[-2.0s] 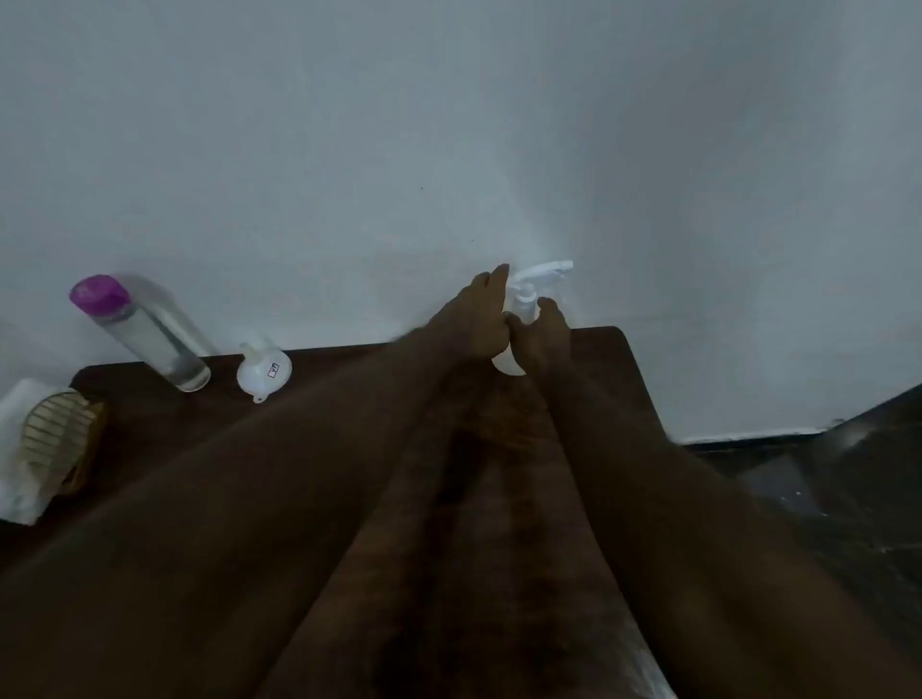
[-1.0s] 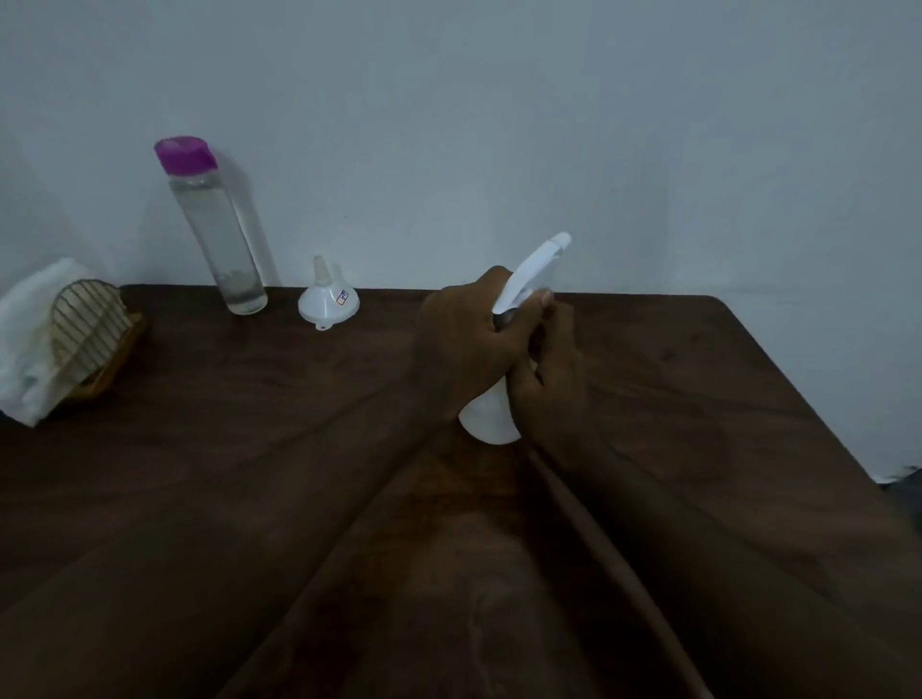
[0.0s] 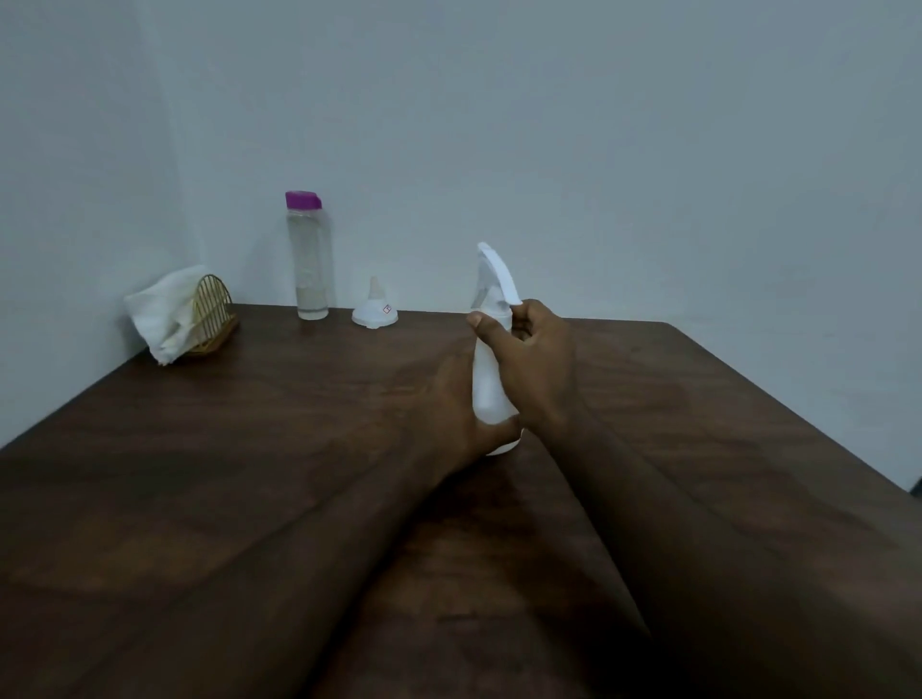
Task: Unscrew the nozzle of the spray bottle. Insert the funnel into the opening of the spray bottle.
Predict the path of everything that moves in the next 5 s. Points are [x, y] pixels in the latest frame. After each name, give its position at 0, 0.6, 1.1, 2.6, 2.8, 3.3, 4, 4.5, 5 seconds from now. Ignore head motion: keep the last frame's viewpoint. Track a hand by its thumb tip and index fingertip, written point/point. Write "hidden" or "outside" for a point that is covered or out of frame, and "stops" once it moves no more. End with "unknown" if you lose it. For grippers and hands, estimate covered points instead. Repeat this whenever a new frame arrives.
white translucent spray bottle body: [493, 393] [493, 387] [491, 402] [477, 399] [472, 399] [465, 397] [418, 338] [406, 335] [404, 335]
white trigger spray nozzle with tube: [496, 278] [495, 278] [490, 278] [470, 276] [465, 271] [487, 206] [593, 336] [599, 346] [596, 349]
left hand: [536, 411]/[479, 351] [523, 409]/[489, 339] [509, 353]/[445, 295] [498, 363]/[432, 294] [496, 365]/[429, 291] [488, 361]/[432, 305] [439, 340]/[421, 310] [419, 344]/[412, 309] [421, 345]/[412, 308]
right hand: [474, 310]/[491, 322] [482, 316]/[486, 309] [487, 316]/[477, 312] [456, 313]/[474, 261] [453, 310]/[461, 273] [481, 261]/[482, 242] [580, 333]/[571, 334] [587, 347]/[581, 339] [587, 343]/[582, 338]

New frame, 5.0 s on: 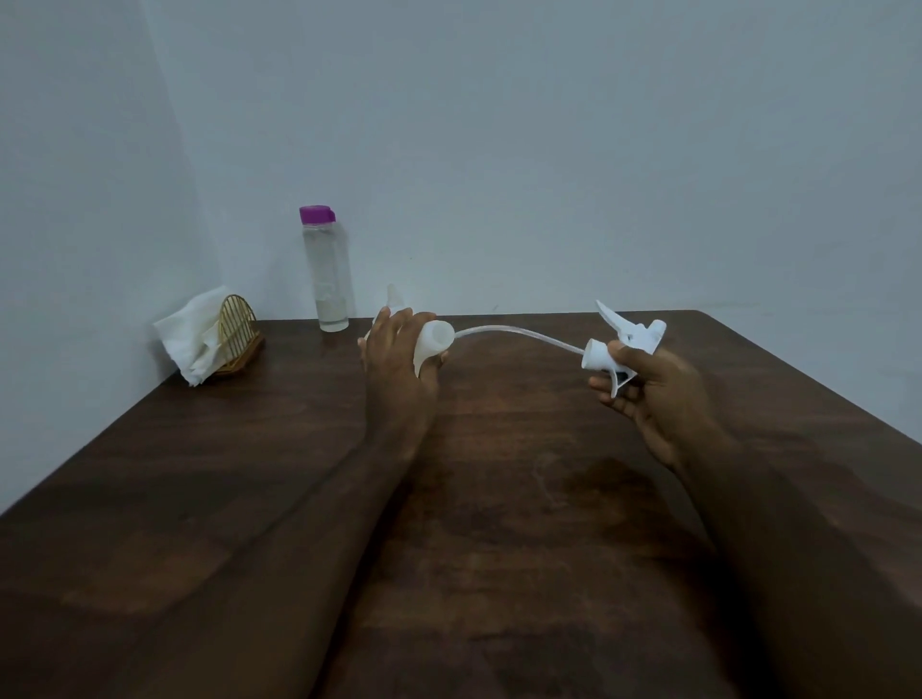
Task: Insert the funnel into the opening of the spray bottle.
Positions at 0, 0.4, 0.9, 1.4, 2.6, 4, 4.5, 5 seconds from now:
white translucent spray bottle body: [422, 344] [416, 346] [410, 343] [407, 342] [394, 337] [399, 337] [400, 337] [403, 344]
left hand: [440, 354]/[428, 317] [432, 359]/[425, 318] [423, 360]/[422, 316] [420, 360]/[419, 318] [411, 351]/[401, 313] [416, 355]/[406, 315] [417, 353]/[408, 316] [423, 352]/[406, 314]
right hand: [612, 342]/[606, 336] [609, 341]/[602, 336] [599, 345]/[597, 334] [597, 353]/[587, 341] [614, 343]/[598, 336] [630, 336]/[618, 336] [632, 341]/[619, 342] [629, 345]/[622, 345]

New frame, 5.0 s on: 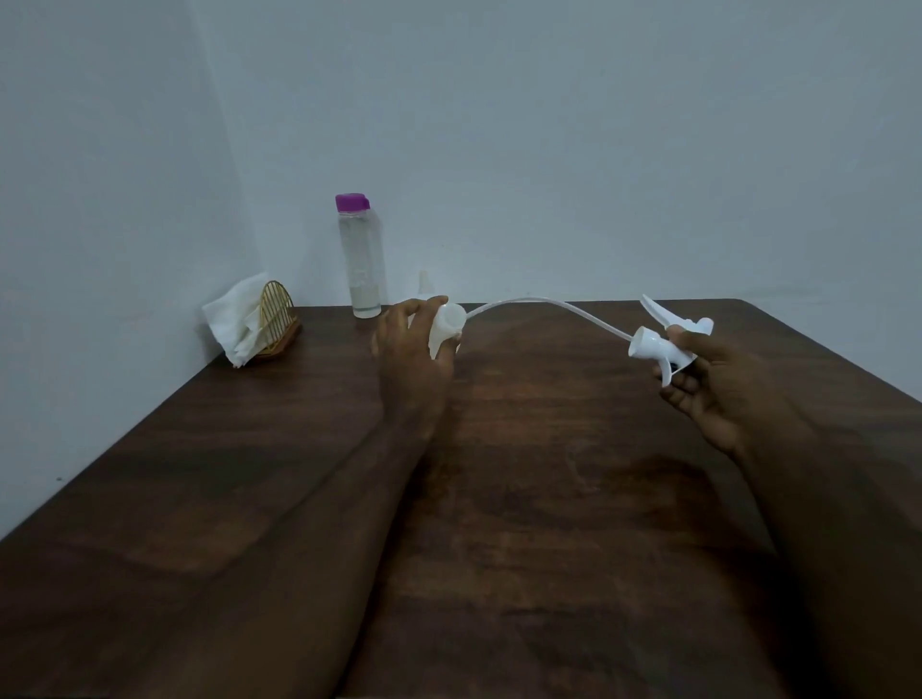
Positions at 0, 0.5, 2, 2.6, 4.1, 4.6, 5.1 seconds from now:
white translucent spray bottle body: [436, 327] [462, 361] [524, 384] [524, 384] [524, 384] [524, 384] [531, 394]
white trigger spray nozzle with tube: [668, 339] [844, 303] [736, 412] stops
white plastic funnel: [425, 287] [425, 287] [425, 287] [425, 287] [404, 260] [552, 253] [547, 256]
left hand: [456, 335]/[439, 298] [477, 313]/[440, 289] [394, 339]/[381, 343] [361, 335]/[344, 329] [317, 245]/[333, 261] [515, 336]/[472, 300] [552, 364]/[512, 325]
right hand: [668, 330]/[660, 330] [835, 294]/[835, 302] [393, 414]/[397, 438] [370, 316]/[399, 307] [380, 295]/[410, 225] [521, 257]/[520, 210] [535, 275]/[511, 224]

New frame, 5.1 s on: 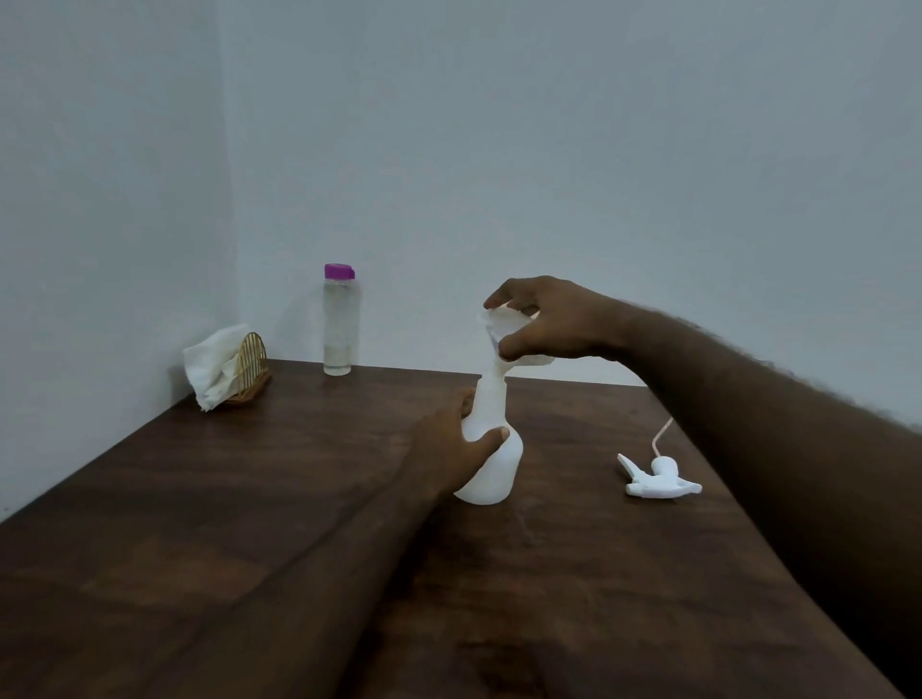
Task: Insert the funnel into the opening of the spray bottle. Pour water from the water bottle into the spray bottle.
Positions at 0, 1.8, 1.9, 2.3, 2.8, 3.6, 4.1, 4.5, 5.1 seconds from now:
clear water bottle with white lettering: [339, 326] [339, 326] [339, 326] [339, 326] [335, 321] [362, 387] [402, 435] [397, 440] [399, 446]
purple bottle cap: [339, 271] [339, 271] [339, 271] [339, 271] [334, 273] [362, 308] [411, 336] [410, 339] [415, 327]
right hand: [501, 349]/[484, 308] [321, 411]/[345, 406] [321, 402]/[347, 398] [317, 364]/[348, 362] [316, 345]/[344, 340] [337, 431]/[347, 426] [373, 460]/[394, 425] [358, 389]/[369, 363] [378, 391]/[377, 380]

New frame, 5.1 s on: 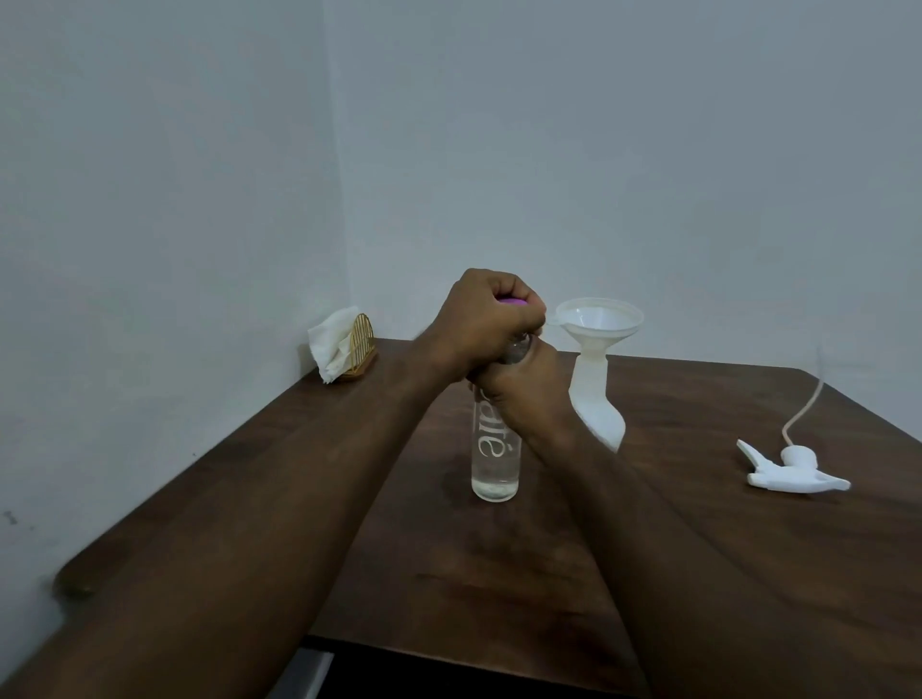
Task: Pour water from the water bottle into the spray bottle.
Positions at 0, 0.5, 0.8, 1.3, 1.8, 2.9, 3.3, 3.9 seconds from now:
purple bottle cap: [511, 306] [502, 319] [502, 316] [501, 313] [503, 313] [485, 281] [434, 370] [439, 428]
left hand: [529, 319]/[534, 322] [497, 250]/[476, 313] [479, 252]/[492, 295] [453, 257]/[462, 287] [468, 268]/[472, 278] [488, 261]/[483, 286] [422, 342]/[440, 373] [433, 395]/[430, 425]
right hand: [476, 368]/[474, 357] [453, 366]/[481, 348] [460, 363]/[485, 346] [463, 364]/[488, 349] [464, 362]/[490, 346] [462, 358]/[487, 339] [462, 357]/[510, 341] [463, 357]/[509, 349]

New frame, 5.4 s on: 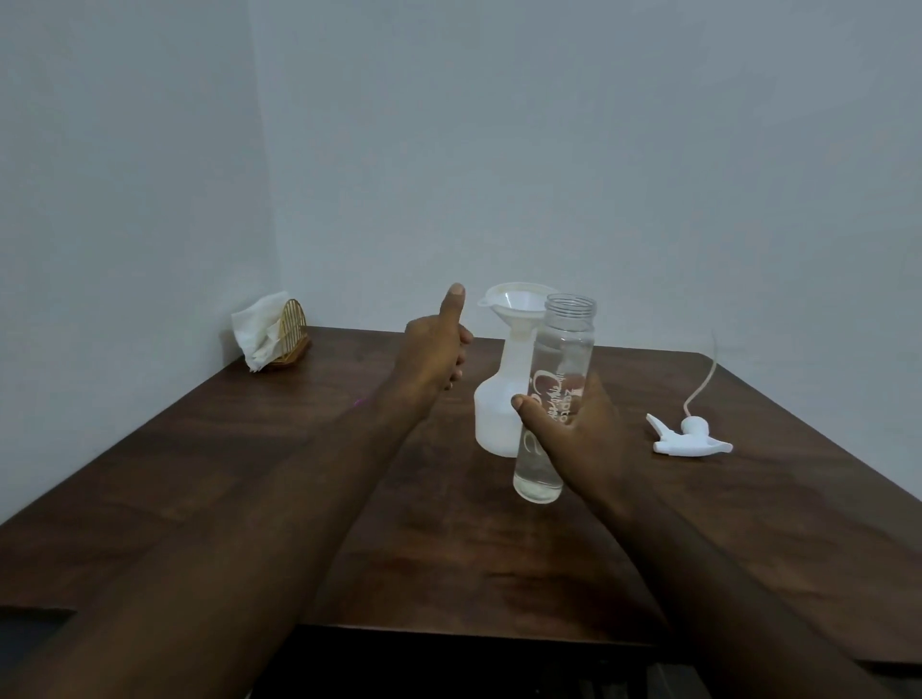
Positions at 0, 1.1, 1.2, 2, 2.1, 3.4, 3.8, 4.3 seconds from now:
clear water bottle with white lettering: [553, 398] [633, 350] [632, 346] [630, 309] [631, 309] [631, 297] stops
left hand: [453, 285]/[469, 340] [482, 288]/[477, 298] [483, 288]/[477, 299] [485, 286]/[484, 294] stops
right hand: [520, 396]/[550, 372] [592, 346]/[616, 291] [592, 347]/[609, 290] [607, 323]/[599, 256] [608, 322]/[598, 255] [613, 316]/[595, 253] stops

